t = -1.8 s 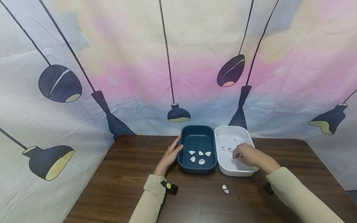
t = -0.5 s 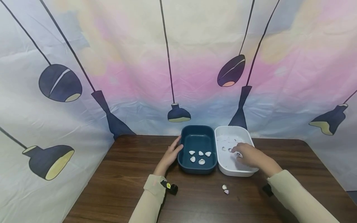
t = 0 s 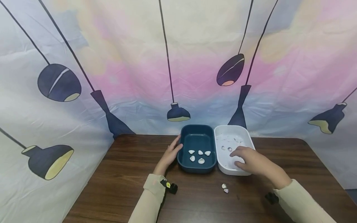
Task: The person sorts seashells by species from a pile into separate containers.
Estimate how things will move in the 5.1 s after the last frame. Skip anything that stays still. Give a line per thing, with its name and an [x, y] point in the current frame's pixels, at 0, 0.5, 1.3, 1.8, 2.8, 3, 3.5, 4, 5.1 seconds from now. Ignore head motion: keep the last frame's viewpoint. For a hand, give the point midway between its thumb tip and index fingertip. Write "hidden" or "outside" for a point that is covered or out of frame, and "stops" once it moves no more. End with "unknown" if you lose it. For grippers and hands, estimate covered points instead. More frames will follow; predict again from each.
right hand: [228, 161] [227, 170] [222, 188] [220, 191] [222, 192] stops

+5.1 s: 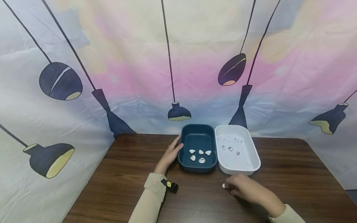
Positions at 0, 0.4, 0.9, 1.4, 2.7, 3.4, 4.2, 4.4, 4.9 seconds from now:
small purple-tinged seashell: [230, 189] [231, 188] [233, 187] [233, 182] [239, 157] stops
right hand: [224, 193] [226, 192] [228, 191] [229, 185] [234, 161] [233, 161] [234, 159] [234, 159] [231, 165]

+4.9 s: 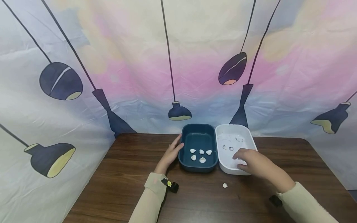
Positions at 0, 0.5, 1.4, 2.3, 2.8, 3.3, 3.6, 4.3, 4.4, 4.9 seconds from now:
small cream-white seashell: [225, 185] [225, 185] [225, 185] [225, 186] [226, 185] [229, 180] [231, 173] [233, 159] [232, 159] [231, 156]
right hand: [231, 164] [225, 175] [218, 188] [222, 189] [222, 189] [223, 184] [226, 176] [227, 162] [227, 161] [225, 158]

